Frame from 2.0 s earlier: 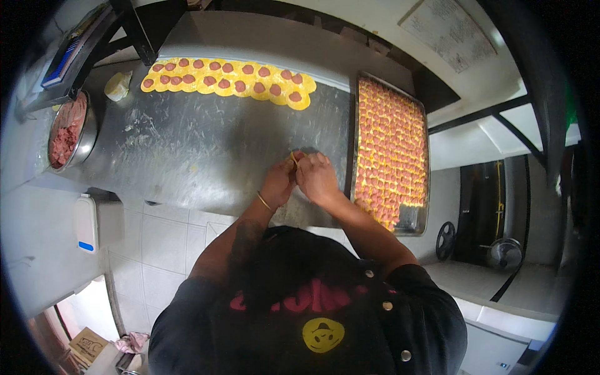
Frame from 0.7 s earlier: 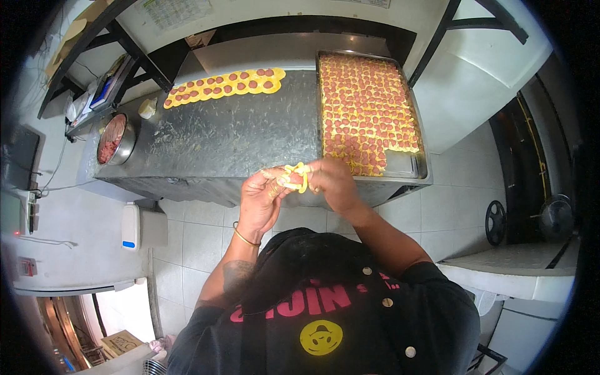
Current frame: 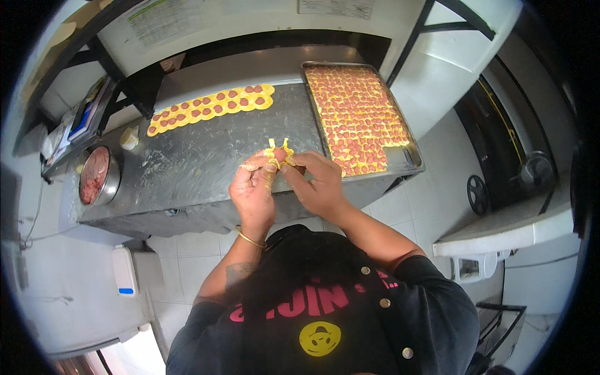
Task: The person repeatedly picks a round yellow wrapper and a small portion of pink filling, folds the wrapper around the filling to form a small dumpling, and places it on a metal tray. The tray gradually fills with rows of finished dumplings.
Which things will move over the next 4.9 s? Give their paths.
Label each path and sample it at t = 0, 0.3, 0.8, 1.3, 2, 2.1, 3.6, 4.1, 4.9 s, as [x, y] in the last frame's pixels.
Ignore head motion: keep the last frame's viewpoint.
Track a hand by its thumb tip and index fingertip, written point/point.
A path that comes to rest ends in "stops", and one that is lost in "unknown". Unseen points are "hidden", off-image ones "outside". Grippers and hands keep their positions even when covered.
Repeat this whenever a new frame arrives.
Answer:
yellow dumpling wrapper with pink filling: [278, 155] [295, 162] [318, 178] [376, 169] [387, 169] [387, 170] [381, 162] hidden hidden
yellow dumpling wrapper with pink filling: [262, 101] [262, 101] [262, 101] [262, 101] [262, 101] [262, 101] [262, 101] [262, 101] [265, 128]
left hand: [271, 164]/[271, 159] [278, 162]/[284, 157] [307, 177]/[312, 171] [356, 156]/[369, 157] [397, 185]/[384, 168] [397, 185]/[383, 167] [353, 179]/[346, 167] [286, 175]/[278, 172] [270, 142]/[272, 138]
right hand: [282, 176]/[290, 161] [279, 171]/[298, 134] [298, 184]/[307, 162] [366, 175]/[371, 168] [391, 172]/[387, 169] [390, 173]/[385, 169] [387, 166]/[377, 161] [377, 145]/[372, 137] [271, 134]/[271, 130]

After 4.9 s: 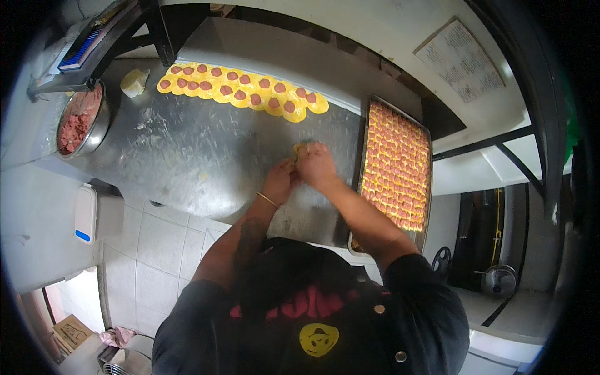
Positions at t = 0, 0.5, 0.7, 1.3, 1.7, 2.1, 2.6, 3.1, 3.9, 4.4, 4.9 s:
yellow dumpling wrapper with pink filling: [299, 152] [306, 203] [326, 232] [361, 304] [334, 315] [326, 311] [346, 299] [401, 281] [411, 241] [397, 231] hidden
left hand: [298, 169]/[300, 164] [290, 193]/[296, 184] [311, 224]/[316, 216] [343, 297]/[348, 292] [316, 306]/[317, 300] [304, 287]/[310, 285] [324, 279]/[333, 275] [366, 265]/[376, 263] [400, 228]/[393, 222] [364, 240]/[359, 232] [323, 220]/[322, 212]
right hand: [301, 158]/[302, 152] [311, 206]/[307, 195] [329, 223]/[322, 216] [357, 288]/[350, 282] [331, 301]/[338, 293] [316, 303]/[339, 294] [323, 287]/[344, 272] [378, 271]/[389, 260] [399, 241]/[400, 237] [387, 230]/[389, 227] [399, 233]/[401, 226]

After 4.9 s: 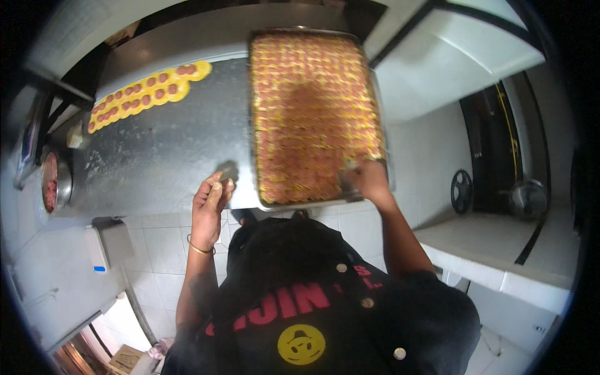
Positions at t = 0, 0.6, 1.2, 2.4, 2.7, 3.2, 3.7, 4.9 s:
yellow dumpling wrapper with pink filling: [196, 70] [200, 72] [181, 141] [229, 225] [171, 241] [136, 223] [194, 214] [370, 187]
left hand: [215, 182]/[222, 174] [190, 136]/[197, 131] [182, 136]/[191, 126] [213, 208]/[215, 201] [177, 207]/[174, 200] [151, 191]/[155, 183] [205, 193]/[220, 184] [330, 156]/[331, 150]
right hand: [352, 170]/[353, 161] [212, 83]/[213, 76] [214, 151]/[212, 140] [240, 192]/[234, 183] [206, 220]/[201, 204] [177, 213]/[181, 192] [191, 195]/[209, 167] [354, 186]/[358, 178]

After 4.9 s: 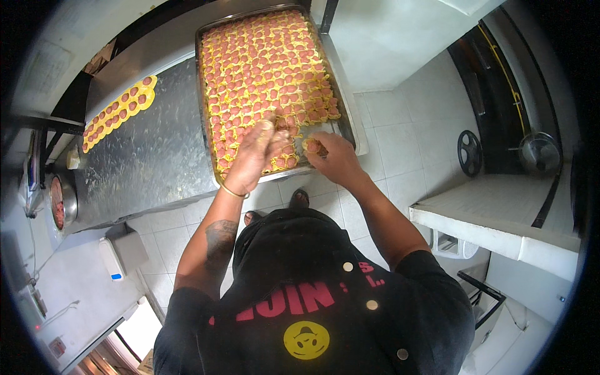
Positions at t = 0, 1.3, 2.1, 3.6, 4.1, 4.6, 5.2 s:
yellow dumpling wrapper with pink filling: [144, 98] [144, 98] [139, 138] [129, 207] [106, 216] [129, 209] [172, 231]
left hand: [267, 124]/[277, 120] [151, 164]/[156, 159] [145, 139]/[150, 130] [131, 217]/[129, 211] [110, 219]/[109, 216] [123, 207]/[130, 195] [180, 217]/[188, 213]
right hand: [309, 151]/[313, 142] [240, 120]/[244, 114] [150, 147]/[152, 140] [144, 192]/[143, 188] [123, 218]/[125, 212] [122, 214]/[119, 178] [169, 221]/[173, 205]

